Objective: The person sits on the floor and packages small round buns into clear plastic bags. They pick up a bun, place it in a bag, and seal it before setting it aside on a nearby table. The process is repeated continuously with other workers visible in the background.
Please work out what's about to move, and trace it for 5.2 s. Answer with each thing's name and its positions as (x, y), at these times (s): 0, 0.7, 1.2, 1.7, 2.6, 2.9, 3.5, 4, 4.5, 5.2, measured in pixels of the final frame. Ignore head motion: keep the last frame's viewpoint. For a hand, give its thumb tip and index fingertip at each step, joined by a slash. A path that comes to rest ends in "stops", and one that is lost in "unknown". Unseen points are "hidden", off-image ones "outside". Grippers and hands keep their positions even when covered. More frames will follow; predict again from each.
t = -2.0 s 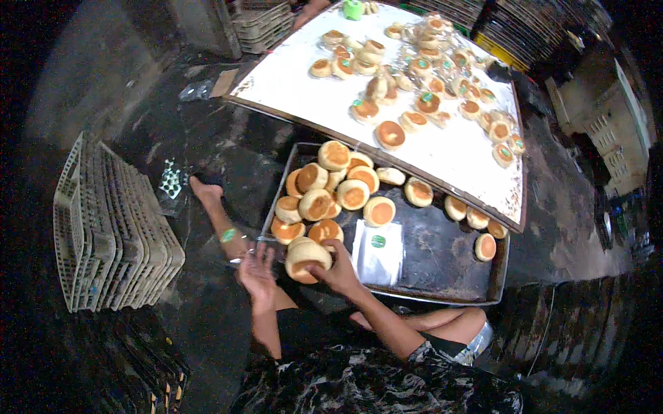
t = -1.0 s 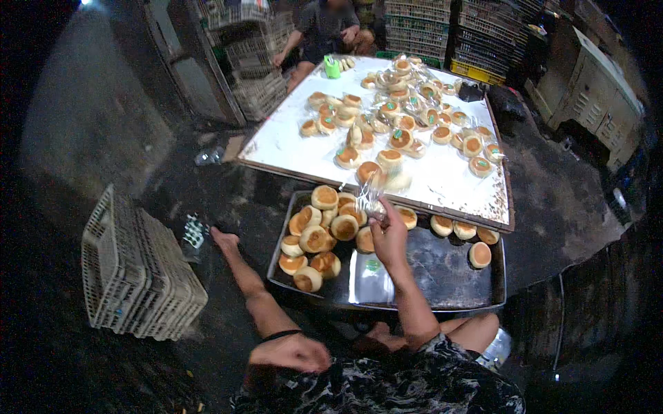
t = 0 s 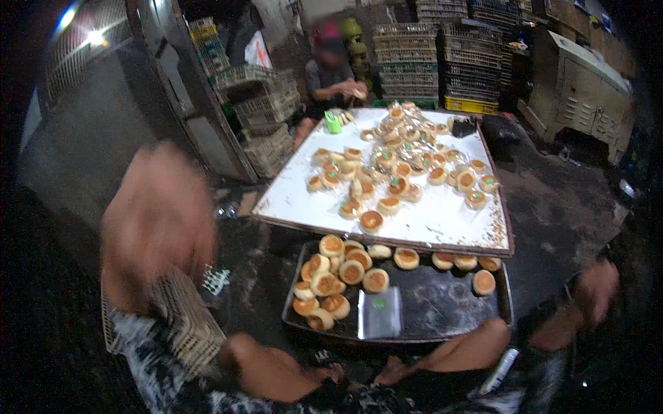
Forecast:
round bun: (406, 258) (406, 258) (406, 258) (406, 258) (352, 304) (350, 289) hidden hidden hidden hidden
clear plastic bag: hidden (378, 315) (374, 313) (355, 272) (318, 278) (339, 278) hidden hidden hidden hidden
round bun: (376, 280) (376, 280) (376, 280) (376, 280) (376, 280) (376, 280) (376, 280) (376, 280) (374, 289) (330, 290)
clear plastic bag: hidden hidden hidden hidden hidden hidden (371, 318) (351, 273) (302, 287) (322, 286)
left hand: (211, 214)/(215, 207) (385, 346)/(376, 334) (370, 334)/(369, 331) (354, 313)/(356, 304) (322, 290)/(324, 281) (349, 292)/(356, 291) (361, 332)/(364, 330) (350, 305)/(352, 298) (307, 286)/(307, 283) (347, 297)/(355, 296)
right hand: (564, 279)/(561, 279) (438, 263)/(438, 253) (371, 347)/(379, 344) (375, 281)/(362, 275) (348, 300)/(363, 284) (352, 294)/(361, 281) (361, 338)/(370, 339) (368, 281)/(358, 276) (376, 292)/(382, 279) (344, 298)/(354, 287)

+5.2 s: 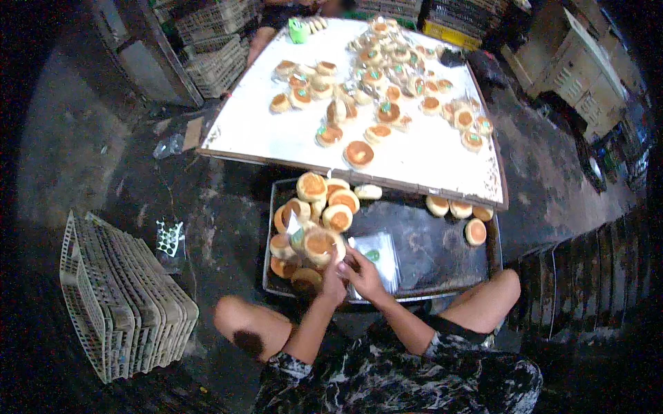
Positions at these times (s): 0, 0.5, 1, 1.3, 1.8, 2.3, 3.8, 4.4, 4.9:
round bun: (337, 217) (337, 217) (337, 217) (337, 217) (335, 257) (326, 260) hidden hidden hidden
clear plastic bag: hidden (368, 265) (341, 242) (285, 244) (279, 246) (334, 259) hidden hidden hidden
round bun: (321, 261) (321, 261) (321, 261) hidden hidden hidden (321, 261) (351, 259) (336, 261)
clear plastic bag: hidden hidden hidden hidden hidden hidden (265, 248) (300, 244) (350, 259)
left hand: (347, 256)/(353, 251) (356, 296)/(355, 293) (362, 271)/(359, 261) (303, 248)/(297, 240) (286, 249)/(285, 238) (354, 266)/(360, 262) (289, 256)/(280, 245) (325, 259)/(315, 241) (364, 268)/(372, 264)
right hand: (344, 259)/(352, 242) (363, 282)/(366, 280) (368, 239)/(355, 235) (328, 248)/(327, 236) (342, 251)/(352, 231) (355, 251)/(357, 243) (302, 277)/(305, 259) (356, 257)/(370, 239) (362, 236)/(366, 234)

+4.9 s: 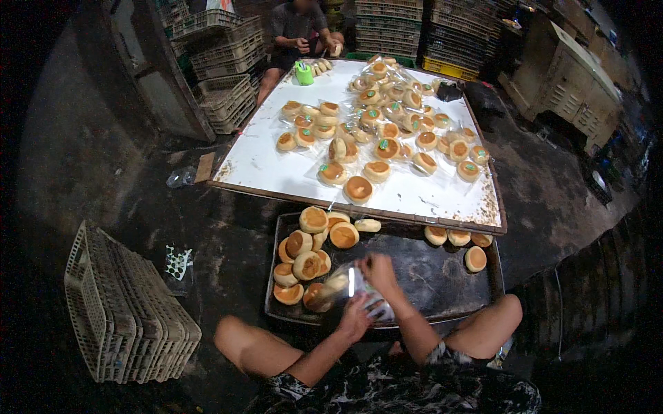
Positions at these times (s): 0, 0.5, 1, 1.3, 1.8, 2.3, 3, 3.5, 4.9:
round bun: (368, 225) (368, 225) (368, 225) (372, 224) (353, 283) (322, 262) (391, 122) hidden hidden
clear plastic bag: hidden (371, 302) (344, 262) (307, 263) (294, 267) (319, 266) (386, 129) hidden hidden
round bun: (435, 235) (435, 235) (435, 235) (435, 235) (435, 235) (435, 235) (435, 235) (435, 235) (357, 290)
clear plastic bag: hidden hidden hidden hidden hidden hidden (369, 293) (370, 308) (315, 276)
left hand: (361, 294)/(369, 292) (361, 322)/(358, 320) (343, 287)/(346, 279) (311, 273)/(308, 270) (305, 278)/(306, 261) (328, 278)/(330, 270) (366, 329)/(364, 317) (370, 314)/(370, 310) (319, 285)/(318, 275)
right hand: (359, 264)/(362, 262) (366, 326)/(369, 320) (366, 266)/(353, 258) (359, 242)/(357, 226) (357, 279)/(363, 261) (334, 274)/(337, 250) (369, 237)/(370, 223) (373, 319)/(373, 314) (371, 287)/(376, 270)

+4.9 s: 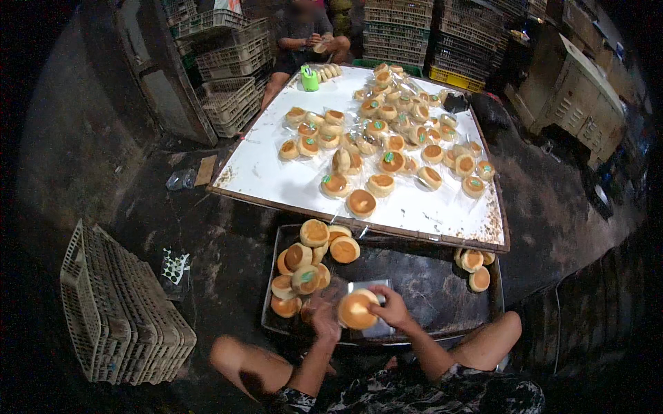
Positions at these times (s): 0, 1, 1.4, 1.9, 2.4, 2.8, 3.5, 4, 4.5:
round bun: (471, 259) (471, 259) (471, 259) (471, 259) (475, 259) (453, 284) (345, 304) hidden hidden
clear plastic bag: hidden (369, 314) (363, 286) (330, 290) (320, 298) (304, 289) (343, 289) hidden hidden
clear plastic bag: hidden hidden hidden hidden hidden hidden hidden (372, 308) (364, 287)
left hand: (320, 300)/(318, 289) (364, 333)/(361, 330) (374, 318)/(374, 308) (337, 291)/(329, 286) (329, 308)/(315, 297) (317, 303)/(296, 294) (354, 304)/(358, 299) (360, 337)/(359, 335) (372, 320)/(370, 309)
right hand: (372, 304)/(378, 286) (375, 345)/(380, 344) (388, 285)/(373, 281) (443, 263)/(459, 253) (456, 263)/(471, 252) (443, 292)/(461, 276) (359, 306)/(371, 290) (369, 317)/(371, 316) (386, 295)/(371, 289)

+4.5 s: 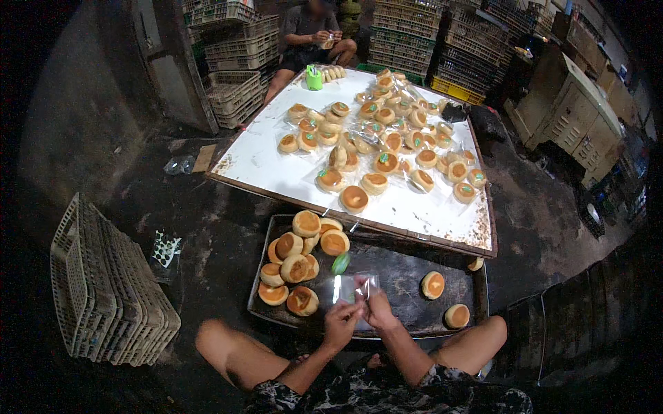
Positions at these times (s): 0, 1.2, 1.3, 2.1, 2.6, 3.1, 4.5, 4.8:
round bun: (432, 285) (332, 309) (327, 301) hidden hidden hidden hidden hidden
clear plastic bag: (347, 279) (307, 286) (317, 293) hidden hidden hidden hidden hidden
round bun: (457, 316) (457, 316) (457, 316) (457, 316) (457, 316) (436, 324) hidden hidden
clear plastic bag: hidden hidden hidden (347, 317) (355, 284) (303, 283) hidden hidden
left hand: (354, 311)/(352, 301) (313, 296)/(310, 282) (315, 298)/(323, 289) (340, 331)/(336, 327) (346, 300)/(352, 295) (300, 281)/(304, 277) (344, 331)/(344, 326) (351, 320)/(350, 316)
right hand: (368, 288)/(354, 282) (336, 321)/(337, 305) (328, 321)/(333, 303) (346, 337)/(350, 336) (370, 290)/(358, 280) (426, 319)/(441, 310) (350, 339)/(357, 335) (351, 324)/(354, 316)

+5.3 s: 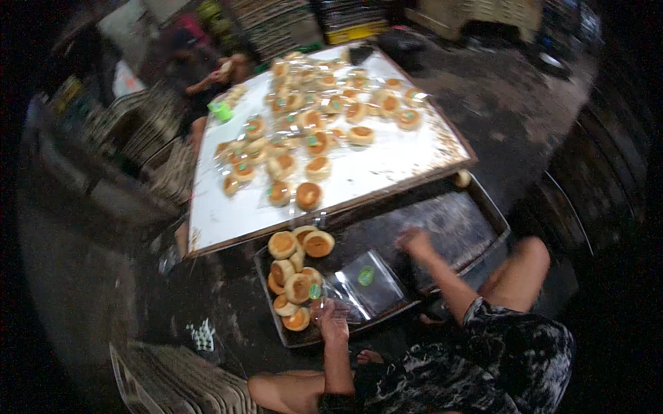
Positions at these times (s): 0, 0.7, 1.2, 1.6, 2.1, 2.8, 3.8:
round bun: (462, 179) (432, 204) (421, 217) (332, 311) (291, 143) hidden hidden
clear plastic bag: (323, 300) (316, 309) (292, 305) (308, 299) (298, 145) hidden hidden
clear plastic bag: hidden hidden hidden hidden (366, 287) (320, 293) (305, 303)
left hand: (332, 302)/(325, 297) (330, 308)/(323, 306) (302, 309)/(298, 304) (327, 311)/(319, 300) (386, 316)/(377, 305) (327, 314)/(325, 304) (310, 314)/(315, 303)
right hand: (404, 243)/(402, 234) (429, 210)/(436, 205) (419, 219)/(430, 221) (339, 301)/(345, 275) (316, 236)/(316, 220) (343, 284)/(323, 288) (325, 311)/(329, 285)

